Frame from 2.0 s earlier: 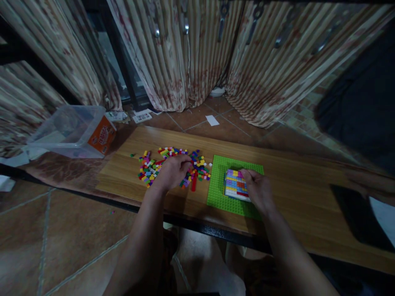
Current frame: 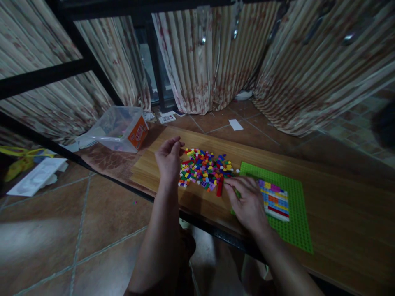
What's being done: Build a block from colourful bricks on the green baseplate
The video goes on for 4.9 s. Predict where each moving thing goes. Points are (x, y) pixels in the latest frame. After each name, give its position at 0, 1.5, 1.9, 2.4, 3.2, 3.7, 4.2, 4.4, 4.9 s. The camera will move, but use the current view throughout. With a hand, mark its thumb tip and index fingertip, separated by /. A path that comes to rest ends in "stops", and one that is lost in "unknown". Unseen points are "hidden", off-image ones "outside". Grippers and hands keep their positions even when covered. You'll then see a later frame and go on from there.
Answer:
small light blue brick: hidden (214, 174) (220, 174) (236, 172) (289, 187) (284, 188) stops
left hand: (180, 143)/(180, 139) (214, 169)/(211, 176) (221, 172)/(220, 175) (212, 168)/(215, 167) (213, 168)/(215, 167) (212, 166)/(212, 163) (213, 165)/(213, 164) (210, 162)/(211, 163) (200, 159)/(203, 162)
right hand: (227, 186)/(223, 183) (215, 178)/(213, 174) (219, 178)/(217, 174) (239, 173)/(237, 166) (292, 190)/(285, 184) (283, 189)/(277, 186) (280, 189)/(277, 187) (281, 191)/(278, 186) (274, 182)/(271, 180)

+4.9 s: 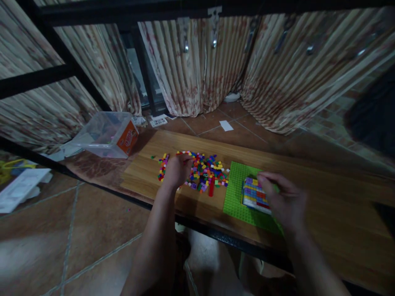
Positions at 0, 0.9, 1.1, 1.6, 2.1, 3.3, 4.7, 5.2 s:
left hand: (191, 161)/(194, 164) (182, 161)/(187, 163) (182, 161)/(187, 164) (183, 161)/(187, 163) (189, 161)/(190, 162) (193, 161)/(193, 160) stops
right hand: (259, 178)/(257, 177) (205, 188)/(202, 184) (205, 187)/(203, 184) (205, 187)/(203, 187) (271, 175)/(266, 171) (279, 189)/(268, 185) (275, 186)/(274, 182) (274, 185)/(274, 182)

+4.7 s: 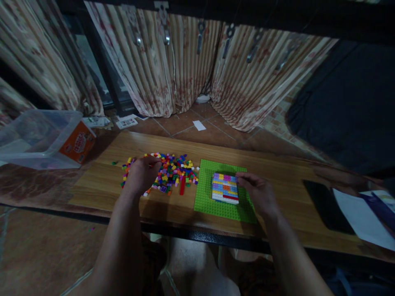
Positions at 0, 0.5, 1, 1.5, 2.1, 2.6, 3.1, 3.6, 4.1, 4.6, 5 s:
small purple brick: (164, 188) (164, 188) (164, 188) (164, 188) (164, 188) (195, 178) (229, 181) (229, 181) (225, 181) stops
left hand: (159, 164)/(162, 164) (161, 165)/(162, 169) (163, 166)/(162, 173) (161, 189)/(165, 185) (162, 193)/(166, 189) (198, 177)/(195, 185) (218, 182)/(213, 192) (215, 183)/(214, 186) stops
right hand: (237, 179)/(237, 176) (236, 179)/(236, 176) (235, 179)/(237, 173) (236, 177)/(238, 172) (238, 174)/(238, 171) (220, 187)/(216, 181) (233, 186)/(228, 182) (229, 184)/(228, 181) (225, 183)/(226, 180) (225, 182)/(226, 182) (225, 182)/(224, 183)

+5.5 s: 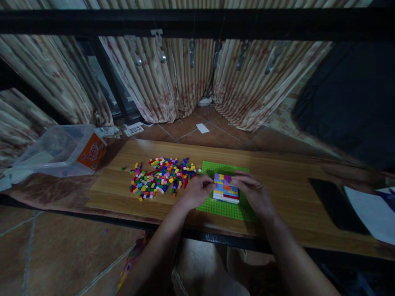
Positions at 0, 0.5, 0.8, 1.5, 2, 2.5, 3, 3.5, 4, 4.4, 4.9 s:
small yellow brick: hidden hidden hidden hidden (208, 179) (214, 182) (240, 176) (234, 182) (233, 183) stops
left hand: (214, 185)/(216, 187) (157, 166)/(160, 164) (162, 180)/(167, 176) (173, 179)/(175, 179) (209, 182)/(206, 185) (214, 181)/(212, 185) (195, 183)/(195, 187) (191, 187)/(194, 190) (194, 184)/(195, 186) stops
right hand: (234, 181)/(234, 179) (242, 176)/(242, 176) (238, 176)/(238, 176) (235, 176)/(234, 175) (207, 183)/(206, 181) (215, 183)/(214, 179) (240, 178)/(240, 176) (235, 184)/(233, 186) stops

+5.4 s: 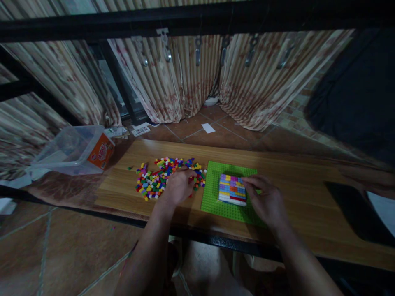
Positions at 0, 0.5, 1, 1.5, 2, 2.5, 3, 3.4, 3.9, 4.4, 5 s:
small lime green brick: hidden hidden (212, 182) (199, 182) (190, 179) (227, 181) (240, 184) hidden hidden hidden (244, 189)
left hand: (191, 181)/(197, 178) (191, 181)/(195, 182) (212, 185)/(211, 185) (200, 185)/(198, 184) (189, 181)/(191, 179) (211, 183)/(212, 183) (226, 191)/(233, 181) (230, 194)/(239, 185) (231, 196)/(238, 186) (232, 197)/(239, 187) (212, 183)/(219, 177)
right hand: (247, 183)/(240, 181) (246, 183)/(240, 182) (216, 185)/(213, 184) (202, 180)/(199, 182) (197, 181)/(192, 180) (227, 184)/(223, 183) (239, 184)/(239, 184) (238, 183)/(239, 187) (239, 184)/(239, 188) (241, 185)/(240, 188) (247, 182)/(249, 184)

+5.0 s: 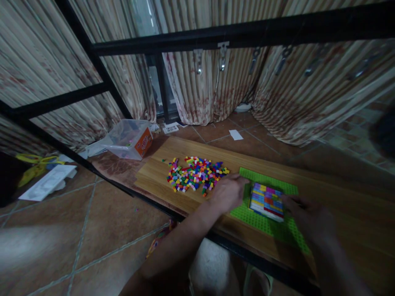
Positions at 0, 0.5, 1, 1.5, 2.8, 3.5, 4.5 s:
small blue-violet brick: hidden hidden hidden (266, 189) (278, 196) stops
left hand: (241, 189)/(249, 185) (199, 176)/(205, 172) (205, 172)/(208, 173) (270, 193)/(266, 191) (257, 191)/(259, 188) (257, 192)/(259, 189) (200, 177)/(205, 177)
right hand: (281, 197)/(282, 201) (283, 193)/(282, 198) (287, 190)/(284, 194) (273, 195)/(267, 188) (281, 193)/(277, 194) (280, 192)/(278, 194) (284, 194)/(281, 197)

